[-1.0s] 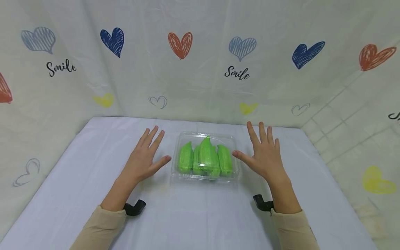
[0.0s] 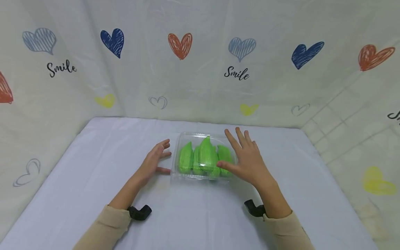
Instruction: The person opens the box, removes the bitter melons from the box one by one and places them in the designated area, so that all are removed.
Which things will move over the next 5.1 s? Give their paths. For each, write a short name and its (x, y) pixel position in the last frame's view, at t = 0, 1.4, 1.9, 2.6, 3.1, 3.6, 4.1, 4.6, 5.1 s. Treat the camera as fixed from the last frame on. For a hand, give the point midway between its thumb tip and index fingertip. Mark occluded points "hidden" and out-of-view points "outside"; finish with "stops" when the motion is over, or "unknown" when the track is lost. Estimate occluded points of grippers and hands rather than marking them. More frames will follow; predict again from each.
left hand: (172, 143) (179, 155) stops

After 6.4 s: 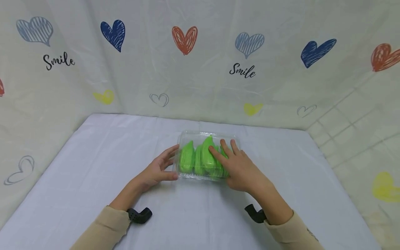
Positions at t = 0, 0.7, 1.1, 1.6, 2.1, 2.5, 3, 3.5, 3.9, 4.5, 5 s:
right hand: (226, 160) (206, 163) (206, 163) (207, 162) (212, 154) (213, 152) (215, 148) (223, 141) (235, 135) (244, 128) (248, 125)

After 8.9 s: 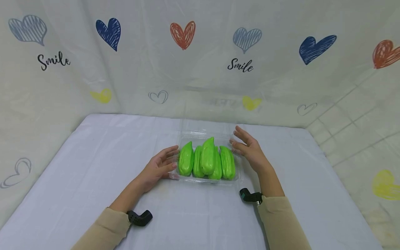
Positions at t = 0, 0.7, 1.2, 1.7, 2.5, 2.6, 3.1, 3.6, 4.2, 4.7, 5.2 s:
green bitter melon: (208, 156) (208, 156) (208, 156) (208, 156) (208, 156) (208, 156) (207, 156) (207, 157) (207, 156) (208, 153) (214, 149)
right hand: (240, 135) (244, 133) (236, 128) (226, 136) (216, 144) (216, 145) (212, 147) (207, 150) (206, 150) (208, 149) (216, 145)

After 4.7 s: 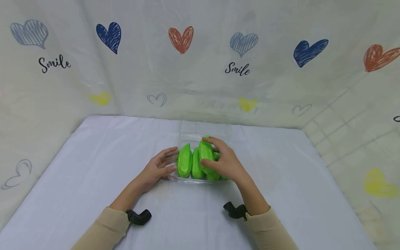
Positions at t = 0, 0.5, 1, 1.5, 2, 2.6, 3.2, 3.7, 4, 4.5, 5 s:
green bitter melon: (207, 155) (213, 150) (225, 145) (234, 143) (239, 141) (246, 142) (249, 143) (248, 146) (247, 148) stops
right hand: (207, 150) (215, 146) (227, 140) (236, 137) (242, 136) (250, 135) (253, 137) (251, 140) (250, 142) (248, 144) (247, 146)

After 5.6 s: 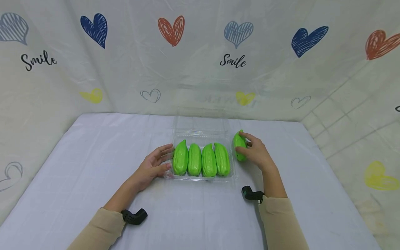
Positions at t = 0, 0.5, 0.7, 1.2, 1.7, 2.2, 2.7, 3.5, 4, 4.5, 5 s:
right hand: (243, 140) (246, 136) (246, 133) (241, 130) (226, 135) (216, 141) (212, 145) (212, 143) (217, 140) (221, 142) (221, 145)

